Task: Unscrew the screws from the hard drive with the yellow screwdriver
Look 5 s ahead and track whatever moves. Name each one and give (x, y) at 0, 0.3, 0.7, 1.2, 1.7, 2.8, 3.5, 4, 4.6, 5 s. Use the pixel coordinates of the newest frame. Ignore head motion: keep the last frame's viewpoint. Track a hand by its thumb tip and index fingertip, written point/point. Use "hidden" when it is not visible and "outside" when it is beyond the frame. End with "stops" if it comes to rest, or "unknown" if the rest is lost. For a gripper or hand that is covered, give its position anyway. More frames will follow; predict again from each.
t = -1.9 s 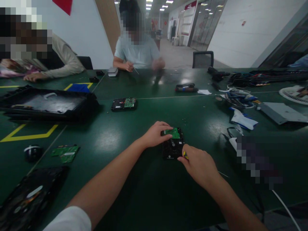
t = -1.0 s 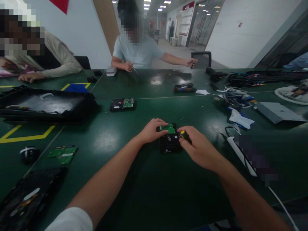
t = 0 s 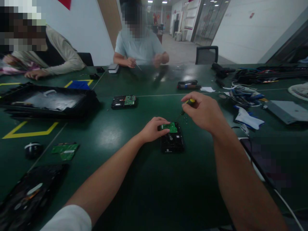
yellow and black screwdriver: (187, 107) (186, 108) (183, 111) (182, 112) (183, 113) (178, 114) (177, 113) (176, 110) (178, 109) (180, 112)
right hand: (184, 104)/(182, 102) (183, 106)/(182, 107) (181, 108)/(180, 109) (178, 108)/(177, 109) (178, 108)/(177, 111) (175, 104)/(176, 110) (174, 102)/(178, 108) (176, 100)/(171, 101) (178, 96)/(177, 101) (176, 99)/(179, 102)

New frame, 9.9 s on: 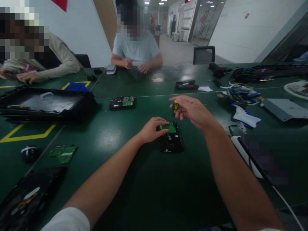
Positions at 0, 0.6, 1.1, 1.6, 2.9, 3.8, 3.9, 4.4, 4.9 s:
right hand: (174, 99)/(170, 102) (176, 97)/(172, 101) (176, 98)/(173, 103) (176, 99)/(176, 104) (178, 98)/(174, 102) (176, 100)/(176, 102) (176, 101)/(179, 104) (176, 100)/(175, 104) (176, 100)/(174, 103)

